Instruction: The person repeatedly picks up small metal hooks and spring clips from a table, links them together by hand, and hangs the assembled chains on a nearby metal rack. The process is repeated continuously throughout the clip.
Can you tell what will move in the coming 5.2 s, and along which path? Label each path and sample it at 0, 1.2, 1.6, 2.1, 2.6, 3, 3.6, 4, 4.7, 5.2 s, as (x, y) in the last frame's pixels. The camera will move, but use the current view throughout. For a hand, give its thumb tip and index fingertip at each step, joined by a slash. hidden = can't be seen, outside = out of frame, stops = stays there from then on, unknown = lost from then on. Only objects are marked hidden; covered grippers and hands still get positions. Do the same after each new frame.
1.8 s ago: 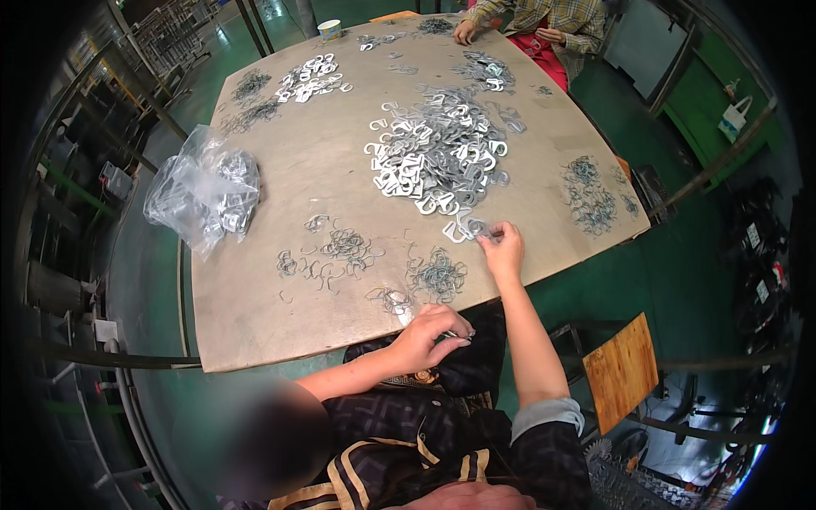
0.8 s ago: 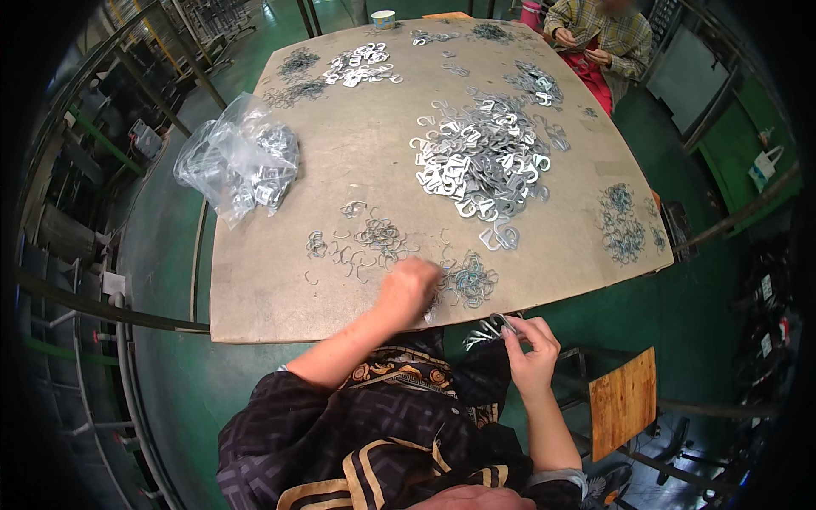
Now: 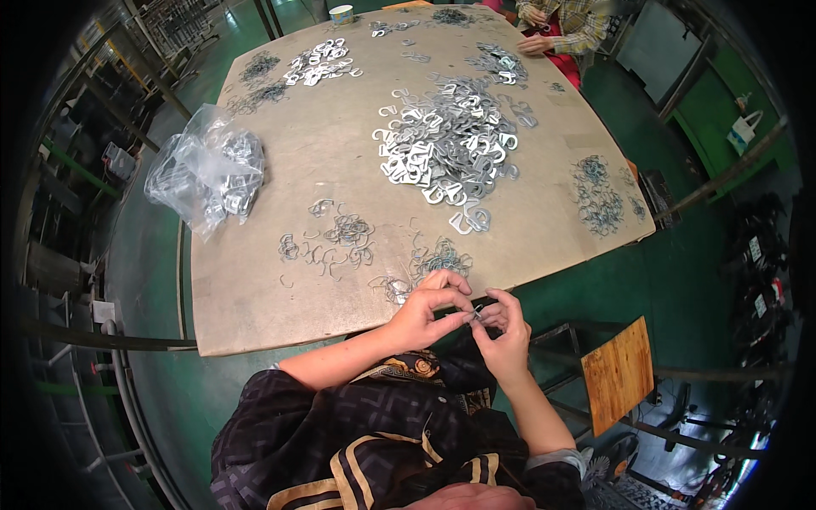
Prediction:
chain of linked metal hooks: (469, 319) (457, 318) (465, 320) (466, 321) (461, 316) (461, 317) (450, 324) (456, 324) (465, 330) (455, 317)
flat metal hook: hidden (488, 266) (478, 300) (479, 302) (482, 307) (478, 308) (472, 316) (478, 317) hidden hidden
flat metal hook: hidden (479, 220) (479, 220) (479, 220) (479, 220) (479, 220) (479, 220) (479, 220) (485, 220) (483, 249)
left hand: (465, 319)/(467, 312) (465, 322)/(467, 316) (468, 327)/(469, 318) (465, 328)/(466, 320) (413, 282)/(414, 277) (364, 248)/(362, 249) (458, 333)/(461, 324) (467, 327)/(467, 320) (469, 334)/(470, 329) (464, 320)/(464, 312)
right hand: (473, 322)/(487, 292) (500, 268)/(499, 260) (489, 308)/(490, 298) (488, 308)/(488, 299) (490, 312)/(489, 305) (488, 315)/(487, 308) (475, 325)/(483, 301) (476, 327)/(488, 302) (480, 231)/(498, 219) (489, 258)/(497, 245)

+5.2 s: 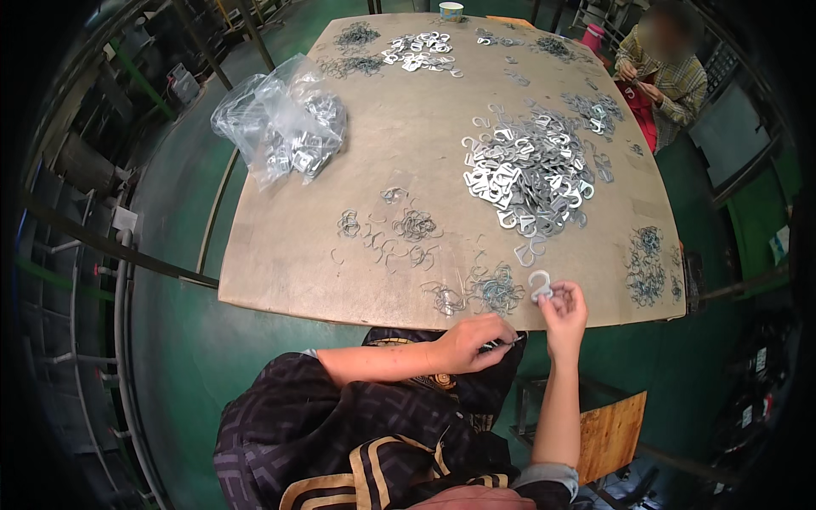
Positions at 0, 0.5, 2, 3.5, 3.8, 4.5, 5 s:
chain of linked metal hooks: (497, 343) (497, 345) (515, 352) (499, 349) (504, 351) (506, 348) (501, 343)
flat metal hook: (542, 287) (525, 326) (532, 351) hidden hidden hidden hidden
flat metal hook: (525, 254) (525, 254) (525, 254) (534, 316) (529, 339) (529, 346) (519, 344)
left hand: (503, 348)/(508, 341) (504, 347)/(508, 340) (514, 352)/(515, 348) (513, 358)/(514, 352) (512, 359)/(514, 352) (428, 252)/(425, 253) (470, 280)/(468, 274)
right hand: (540, 296)/(552, 286) (529, 334)/(540, 320) (518, 355)/(539, 337) (539, 321)/(540, 316) (531, 349)/(531, 349) (536, 354)/(537, 354) (519, 354)/(525, 347)

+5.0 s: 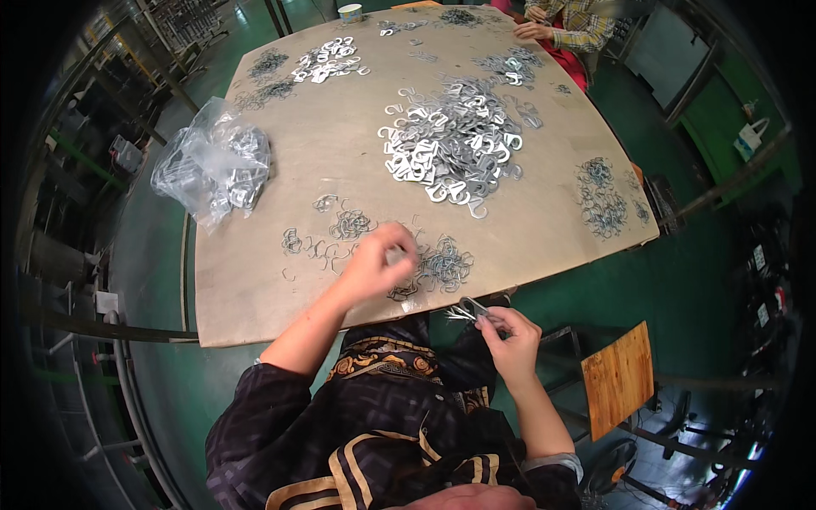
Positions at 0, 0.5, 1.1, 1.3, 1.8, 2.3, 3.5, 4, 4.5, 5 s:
chain of linked metal hooks: (460, 314) (465, 314) (463, 312) (468, 314) (464, 323) (477, 314) (483, 310) (505, 344) (558, 391) (610, 456)
flat metal hook: (477, 207) (477, 207) (477, 207) (477, 207) (493, 220) (479, 293) (519, 298) (555, 331) (618, 371) (667, 473)
left hand: (409, 261)/(406, 256) (462, 309)/(459, 302) (471, 315)/(470, 306) (470, 321)/(470, 313) (470, 330)/(471, 319) (480, 322)/(478, 312) (355, 233)/(351, 232) (547, 319)/(542, 310) (606, 358)/(605, 352) (638, 427)/(661, 413)
right hand: (482, 320)/(486, 311) (480, 322)/(484, 314) (485, 316)/(490, 312) (499, 258)/(500, 253) (494, 226)/(498, 212) (491, 300)/(502, 297) (524, 304)/(534, 295) (547, 322)/(555, 319) (594, 361)/(609, 358) (658, 454)/(661, 455)

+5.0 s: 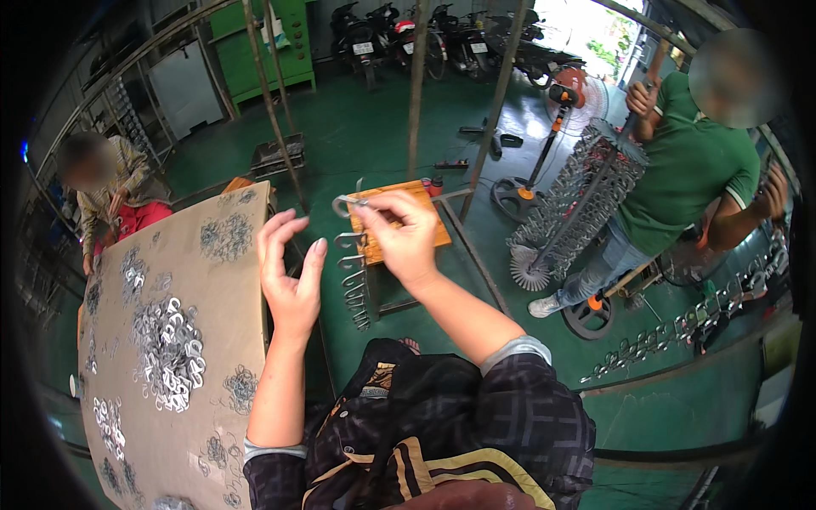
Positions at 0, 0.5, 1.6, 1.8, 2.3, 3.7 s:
chain of linked metal hooks: (354, 265) (564, 217) (676, 261) (670, 277) hidden (709, 337)
flat metal hook: (348, 205) (625, 110) hidden hidden hidden hidden
left hand: (320, 245)/(306, 224) (324, 276)/(319, 270) (349, 291)/(344, 283) (343, 298)/(339, 291) (343, 310)/(339, 304) (356, 324)/(354, 320)
right hand: (361, 209)/(366, 204) (629, 107)/(634, 120) unknown

